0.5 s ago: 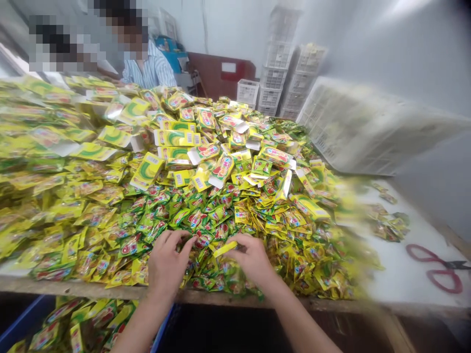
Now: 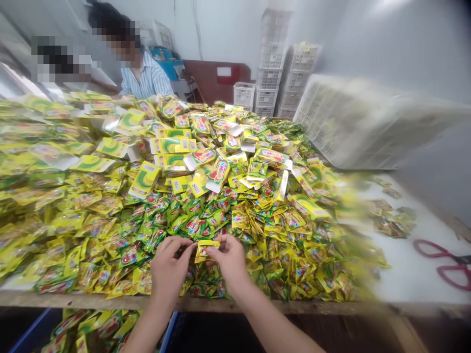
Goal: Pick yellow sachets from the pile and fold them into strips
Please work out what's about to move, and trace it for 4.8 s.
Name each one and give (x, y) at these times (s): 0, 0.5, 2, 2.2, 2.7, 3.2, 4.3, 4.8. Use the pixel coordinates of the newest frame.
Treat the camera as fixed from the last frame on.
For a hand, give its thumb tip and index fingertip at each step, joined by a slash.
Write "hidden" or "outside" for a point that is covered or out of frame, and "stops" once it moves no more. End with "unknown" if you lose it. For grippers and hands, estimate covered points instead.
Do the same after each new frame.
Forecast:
yellow-green carton with fruit print: (218, 175) (218, 175) outside outside outside outside outside hidden
small bunch of yellow sachets: (207, 251) (226, 232) (237, 350) outside hidden hidden hidden hidden
left hand: (194, 243)/(193, 245) (217, 229)/(213, 224) outside outside outside outside outside unknown
right hand: (206, 247)/(215, 242) (225, 237)/(225, 232) outside outside/(218, 345) outside/(239, 337) outside outside (237, 230)/(236, 221)

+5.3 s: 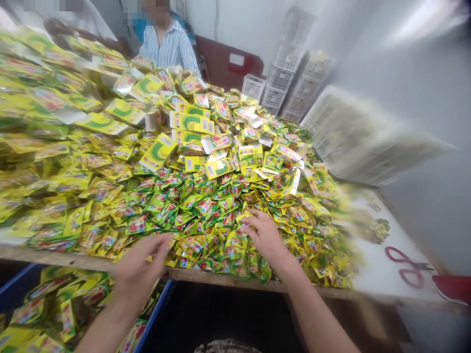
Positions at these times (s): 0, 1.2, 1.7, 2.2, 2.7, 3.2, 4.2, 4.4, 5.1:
yellow-green carton with fruit print: (219, 168) (219, 168) (208, 171) (207, 180) (231, 232) (246, 314) (244, 347) (240, 349) (243, 346)
small bunch of yellow sachets: hidden (253, 226) (263, 230) (280, 227) (263, 219) (254, 280) hidden hidden hidden
left hand: (190, 238)/(191, 234) (222, 169)/(215, 161) (216, 184)/(220, 175) (211, 186)/(204, 175) (237, 237)/(234, 218) (259, 314)/(254, 294) (250, 327)/(262, 321) (245, 341)/(253, 317) (249, 318)/(248, 310)
right hand: (244, 227)/(241, 218) (252, 230)/(251, 229) (263, 232)/(263, 225) (281, 230)/(280, 221) (264, 223)/(262, 214) (249, 298)/(253, 285) (270, 321)/(261, 322) (260, 336)/(256, 325) (252, 321)/(249, 313)

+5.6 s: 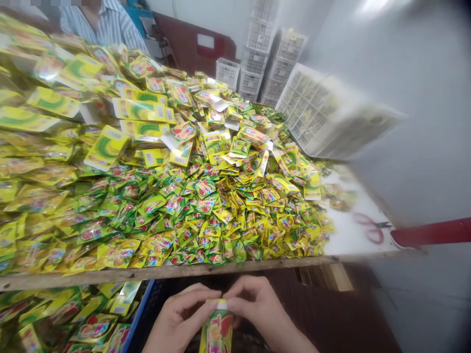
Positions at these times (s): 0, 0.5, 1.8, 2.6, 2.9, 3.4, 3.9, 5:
yellow-green carton with fruit print: (217, 329) (214, 332) (220, 337) (222, 337) (221, 342) (225, 341) (228, 347) (214, 321)
left hand: (216, 302)/(224, 292) (217, 324)/(221, 307) (219, 325)/(221, 295) (219, 325)/(225, 319) (216, 338)/(227, 315) outside/(230, 326) unknown
right hand: (224, 307)/(226, 304) (223, 321)/(226, 311) (230, 315)/(228, 314) (236, 319)/(233, 319) (230, 339)/(226, 333) (237, 320)/(235, 318) (248, 319)/(248, 328) (231, 325)/(221, 311)

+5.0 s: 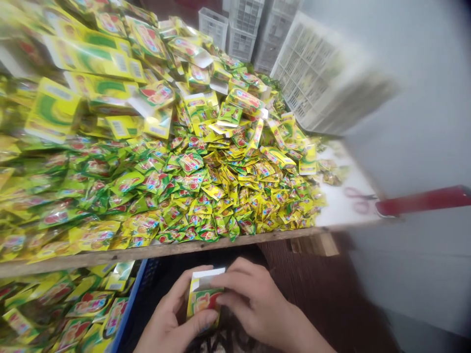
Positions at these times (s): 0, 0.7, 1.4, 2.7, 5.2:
yellow-green carton with fruit print: (205, 298) (201, 310) (198, 316) (202, 308) hidden
left hand: (214, 303)/(207, 267) (197, 288)/(201, 275) (194, 291)/(202, 280) (201, 291)/(209, 268) (149, 207)/(152, 202)
right hand: (222, 300)/(211, 289) (218, 291)/(216, 285) (228, 288)/(209, 293) (230, 299)/(218, 299) (215, 201)/(207, 196)

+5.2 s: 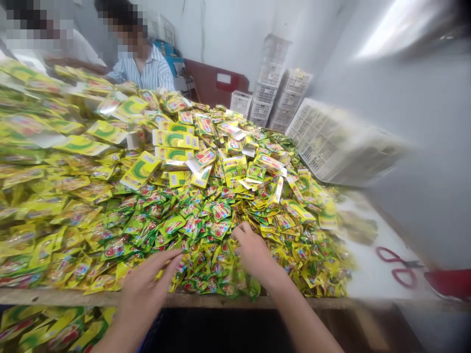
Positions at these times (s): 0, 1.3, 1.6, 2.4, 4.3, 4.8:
yellow-green carton with fruit print: (202, 176) (202, 176) (196, 176) (232, 292) outside outside
small bunch of yellow sachets: hidden (232, 237) (234, 249) (252, 271) hidden hidden
left hand: (193, 249)/(194, 244) (220, 198)/(216, 201) (206, 175)/(197, 175) (237, 298)/(233, 275) (232, 352)/(238, 348) unknown
right hand: (242, 248)/(235, 242) (231, 240)/(229, 238) (231, 249)/(230, 248) (251, 282)/(251, 275) outside outside

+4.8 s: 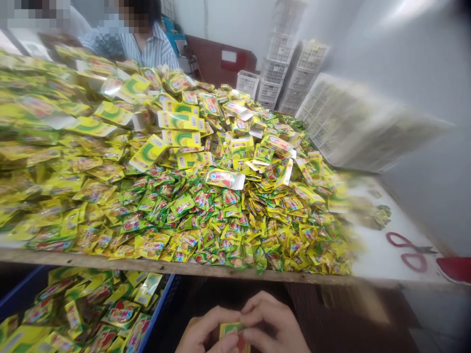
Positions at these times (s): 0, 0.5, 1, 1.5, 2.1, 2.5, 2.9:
small bunch of yellow sachets: hidden hidden (219, 237) (215, 232) (223, 231) (231, 223) (269, 203)
right hand: (243, 330)/(240, 325) (203, 246)/(200, 238) (217, 241)/(217, 229) (219, 236)/(226, 233) (229, 238)/(231, 236) (234, 226)/(235, 218) (270, 201)/(266, 199)

